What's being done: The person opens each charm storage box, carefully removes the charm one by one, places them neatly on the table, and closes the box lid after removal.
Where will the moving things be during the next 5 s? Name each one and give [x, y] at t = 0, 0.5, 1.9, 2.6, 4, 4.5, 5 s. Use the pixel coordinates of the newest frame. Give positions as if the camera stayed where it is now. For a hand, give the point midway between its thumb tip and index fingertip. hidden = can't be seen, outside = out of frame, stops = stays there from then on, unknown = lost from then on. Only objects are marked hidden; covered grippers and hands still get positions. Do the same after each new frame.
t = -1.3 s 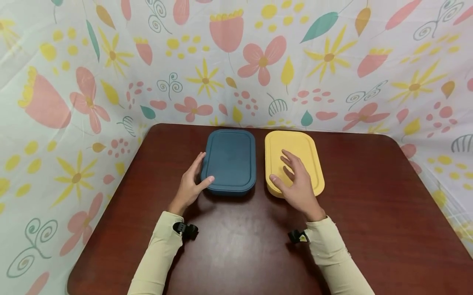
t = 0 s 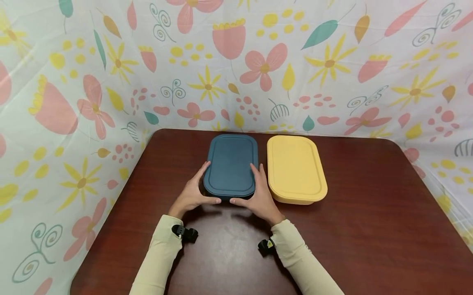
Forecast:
blue box lid: [231, 165] [231, 165] [232, 165] [231, 163] [229, 153] [223, 150] [213, 149]
right hand: [248, 180] [249, 180] [250, 178] [250, 175] [253, 162] [252, 159] [252, 156]

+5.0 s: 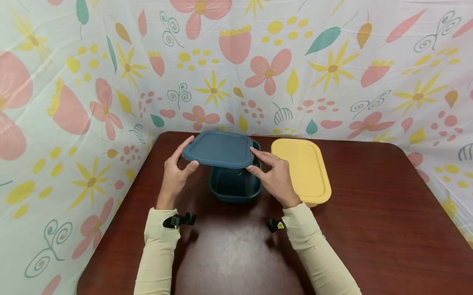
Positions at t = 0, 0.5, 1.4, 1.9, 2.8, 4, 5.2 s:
blue box lid: [219, 150] [212, 147] [200, 162] [186, 171] [180, 180] [178, 176] [180, 176]
left hand: [203, 147] [193, 144] [179, 148] [168, 161] [170, 173] [169, 183] [172, 188]
right hand: [256, 157] [253, 150] [238, 152] [218, 162] [195, 189] stops

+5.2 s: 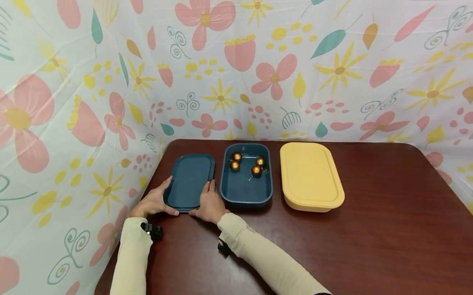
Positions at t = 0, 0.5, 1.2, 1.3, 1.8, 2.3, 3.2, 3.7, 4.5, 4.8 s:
left hand: [183, 194] [183, 193] [183, 193] [183, 193] [183, 182] [185, 169] [244, 171] [276, 174] [307, 182] [312, 190]
right hand: [206, 195] [207, 196] [206, 195] [206, 195] [201, 193] [194, 195] [248, 180] [277, 173] [325, 172] [332, 178]

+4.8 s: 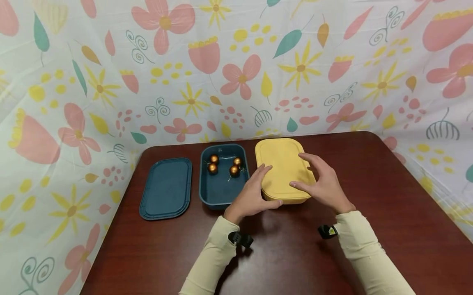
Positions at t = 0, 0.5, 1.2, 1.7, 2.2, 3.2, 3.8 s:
yellow box lid: [285, 168] [285, 168] [284, 168] [285, 167] [287, 161] [294, 141] [315, 136]
left hand: [285, 183] [285, 187] [279, 183] [280, 180] [279, 171] [273, 152] [280, 144]
right hand: [302, 170] [305, 180] [307, 182] [309, 179] [311, 170] [328, 140] [354, 126]

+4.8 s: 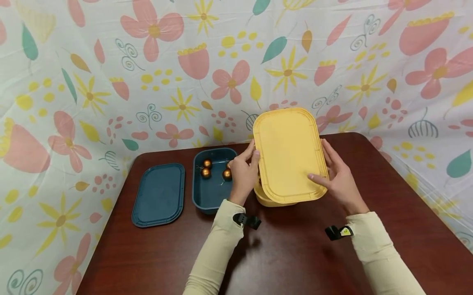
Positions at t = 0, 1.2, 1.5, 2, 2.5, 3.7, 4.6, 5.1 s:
yellow box lid: [290, 155] [330, 169] [339, 170] [343, 172] [340, 175] [335, 174] stops
left hand: [264, 143] [312, 179] [324, 184] [338, 187] [339, 190] [334, 189] [357, 179] [254, 159]
right hand: [323, 158] [361, 184] [370, 184] [374, 184] [369, 186] [363, 187] [366, 173] [326, 156]

